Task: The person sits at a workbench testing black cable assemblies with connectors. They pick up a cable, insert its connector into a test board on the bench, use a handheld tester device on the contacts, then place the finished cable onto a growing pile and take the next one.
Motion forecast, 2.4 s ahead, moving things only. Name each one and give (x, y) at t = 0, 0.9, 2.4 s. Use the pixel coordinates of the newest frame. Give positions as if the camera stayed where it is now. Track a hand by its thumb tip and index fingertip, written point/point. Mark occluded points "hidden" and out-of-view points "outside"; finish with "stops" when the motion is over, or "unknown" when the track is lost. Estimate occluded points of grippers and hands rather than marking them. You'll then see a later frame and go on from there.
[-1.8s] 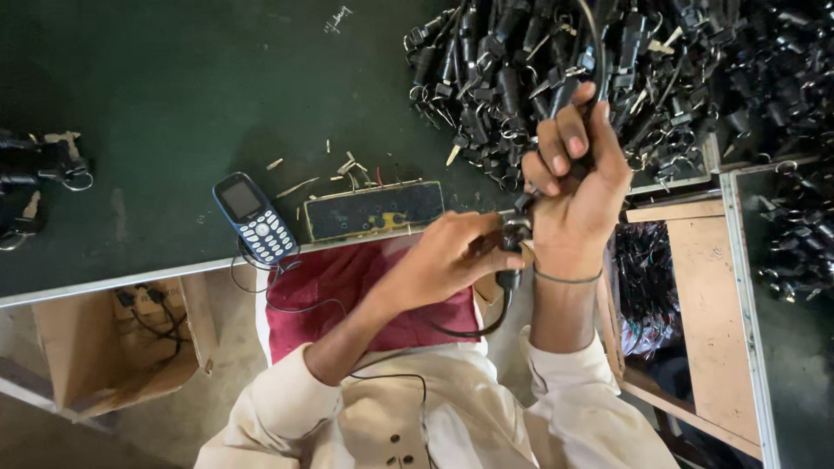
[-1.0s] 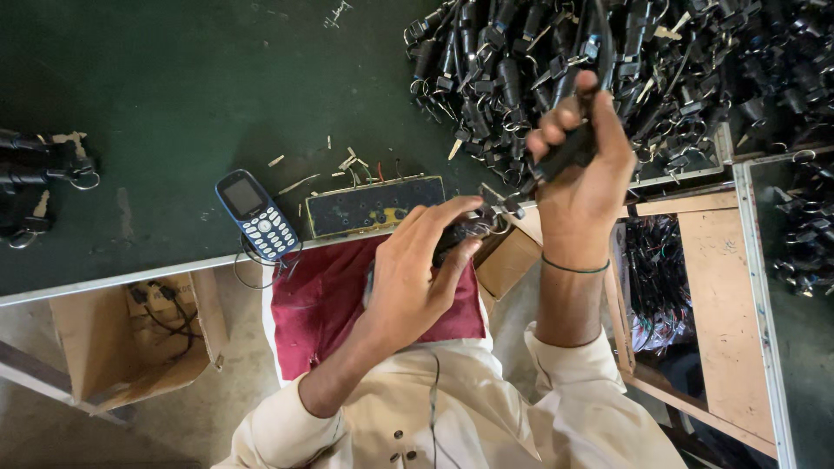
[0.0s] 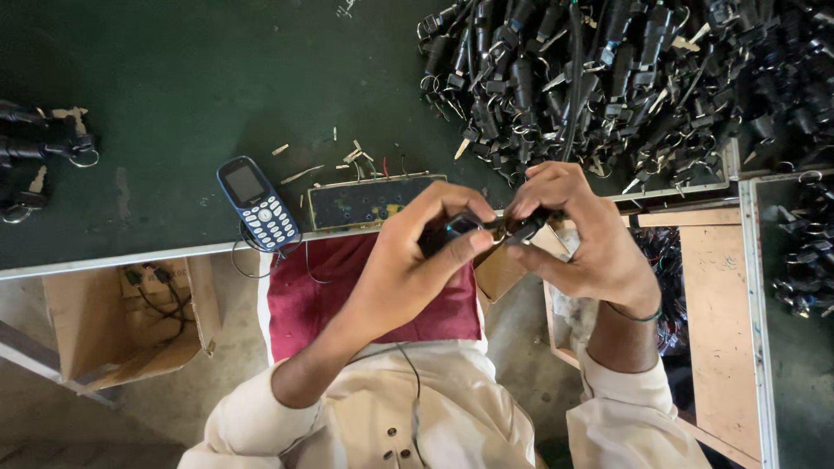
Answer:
black ignition switch cable with keys: (450, 232) hidden (510, 168)
black ignition switch cable with keys: (541, 215) hidden (566, 148)
left hand: (490, 234)/(490, 210) (646, 89)/(628, 66) (284, 266)/(286, 253)
right hand: (515, 248)/(530, 207) (680, 136)/(646, 127) (548, 162)/(544, 146)

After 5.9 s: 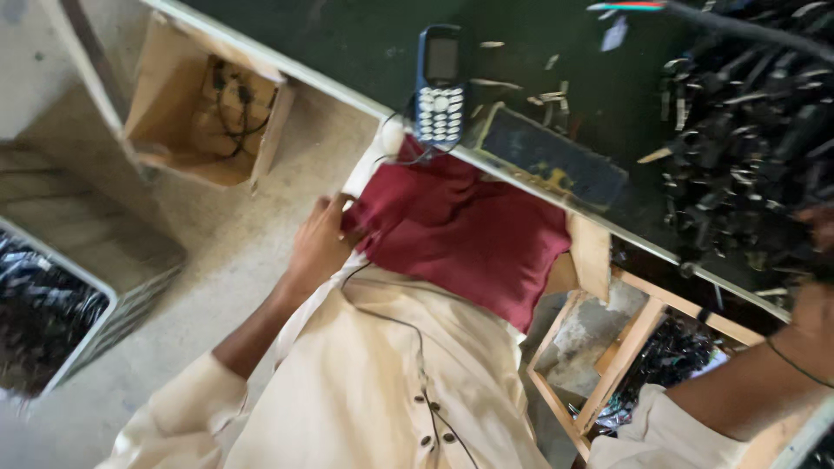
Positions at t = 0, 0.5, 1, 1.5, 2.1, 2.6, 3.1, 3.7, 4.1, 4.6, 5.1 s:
black ignition switch cable with keys: (808, 241) (787, 167) (815, 178) outside outside outside outside outside outside outside outside
black ignition switch cable with keys: (818, 258) (817, 216) (814, 240) outside outside outside outside outside outside outside outside
left hand: (363, 222)/(352, 191) (671, 211)/(804, 182) (781, 181)/outside outside outside outside outside outside outside outside outside
right hand: (828, 230)/(806, 228) (819, 224)/(791, 213) (777, 236)/(795, 207) (830, 262)/outside outside outside outside outside outside outside outside

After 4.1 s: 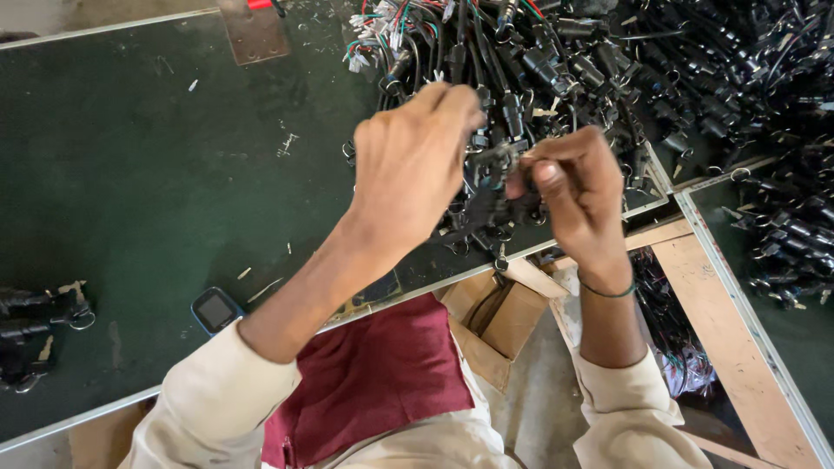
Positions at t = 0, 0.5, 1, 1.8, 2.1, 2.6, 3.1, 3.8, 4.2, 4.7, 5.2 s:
black ignition switch cable with keys: (480, 182) (495, 188) (447, 111) outside (183, 421) (269, 344) (388, 363) (351, 350) (354, 364) (356, 376) (359, 383)
black ignition switch cable with keys: (541, 189) (536, 190) (549, 192) (457, 24) (399, 103) hidden hidden hidden hidden hidden hidden
left hand: (469, 139)/(482, 122) (508, 165)/(510, 139) (400, 67)/(406, 75) outside/(161, 399) (117, 377)/(197, 365) (103, 366)/(184, 360) (358, 397)/(362, 369) (339, 351)/(359, 342) (353, 357)/(367, 367) (353, 366)/(359, 367) (359, 366)/(366, 364)
right hand: (542, 161)/(544, 157) (539, 156)/(541, 152) (570, 143)/(568, 151) outside (381, 127)/(383, 119) (393, 392)/(367, 357) (408, 367)/(409, 344) (409, 336)/(404, 329) (369, 340)/(357, 332) (363, 342)/(360, 345) (361, 346)/(366, 349)

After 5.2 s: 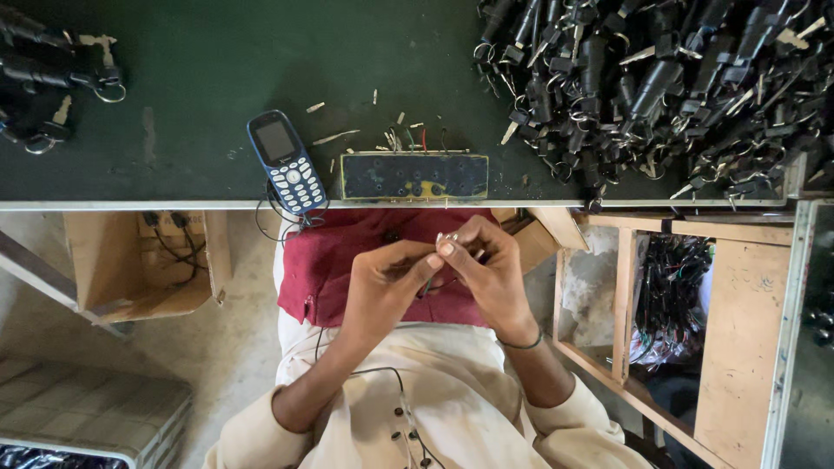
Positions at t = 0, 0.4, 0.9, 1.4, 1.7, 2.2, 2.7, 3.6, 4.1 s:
left hand: (436, 261)/(441, 261) (429, 256)/(442, 269) (437, 281)/(438, 271) (432, 270)/(431, 281) (431, 265)/(434, 268) (428, 263)/(430, 262) (434, 260)/(434, 262) (427, 212)/(421, 221) (435, 247)/(436, 244)
right hand: (444, 242)/(446, 246) (443, 248)/(436, 243) (439, 258)/(444, 255) (434, 253)/(434, 255) (431, 250)/(433, 255) (432, 248)/(435, 258) (436, 247)/(436, 258) (469, 219)/(457, 239) (446, 232)/(439, 231)

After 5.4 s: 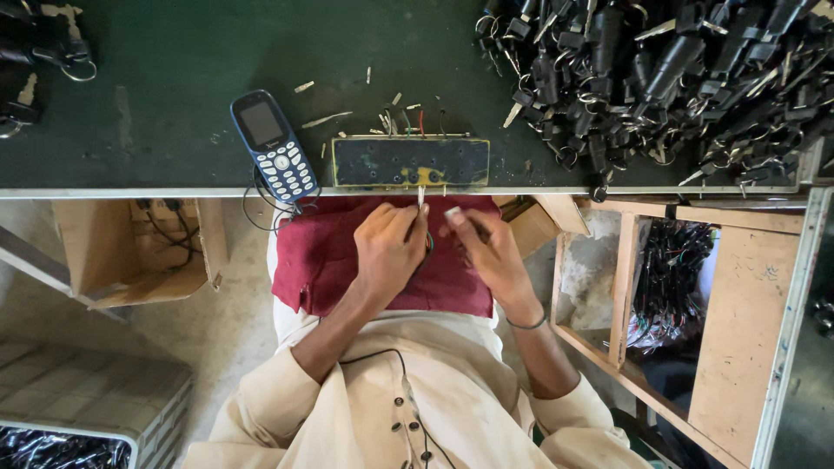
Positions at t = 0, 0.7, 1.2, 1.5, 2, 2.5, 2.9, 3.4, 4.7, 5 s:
black ignition switch cable with keys: (424, 254) (413, 242) (410, 263) (408, 266) (403, 269) (402, 270) (405, 272) (405, 269) (491, 259) (495, 251)
left hand: (427, 209)/(419, 219) (406, 200)/(404, 196) (404, 210)/(402, 216) (410, 205)/(404, 216) (392, 207)/(388, 213) (393, 203)/(390, 214) (393, 201)/(406, 211) (425, 233)/(432, 254) (436, 234)/(408, 247) (482, 276)/(499, 231)
right hand: (457, 217)/(446, 234) (428, 201)/(422, 208) (423, 203)/(419, 199) (424, 201)/(421, 206) (424, 202)/(424, 207) (422, 202)/(422, 209) (420, 199)/(418, 203) (426, 197)/(424, 214) (505, 262)/(500, 241) (516, 259)/(502, 234)

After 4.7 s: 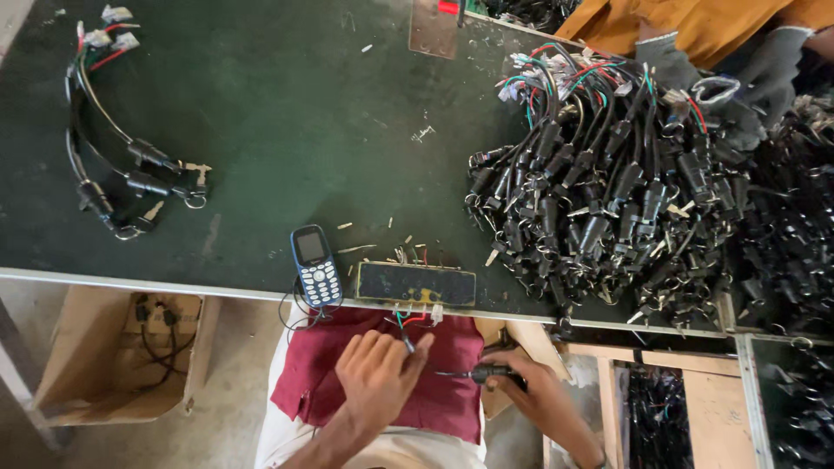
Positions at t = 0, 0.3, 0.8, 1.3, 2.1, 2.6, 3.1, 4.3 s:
black ignition switch cable with keys: (480, 374) (482, 369) (481, 379) (485, 394) (468, 372) (462, 361) (422, 327) (156, 165)
left hand: (434, 345)/(410, 355) (471, 392)/(486, 349) (487, 398)/(487, 373) (494, 412)/(486, 388) (470, 393)/(475, 355) (476, 387)/(471, 356) (393, 336)/(407, 305) (383, 322)/(392, 283)
right hand: (491, 382)/(486, 362) (501, 379)/(488, 355) (513, 389)/(520, 382) (520, 409)/(520, 392) (523, 342)/(500, 334) (481, 345)/(465, 331) (673, 342)/(674, 308) (546, 205)/(547, 196)

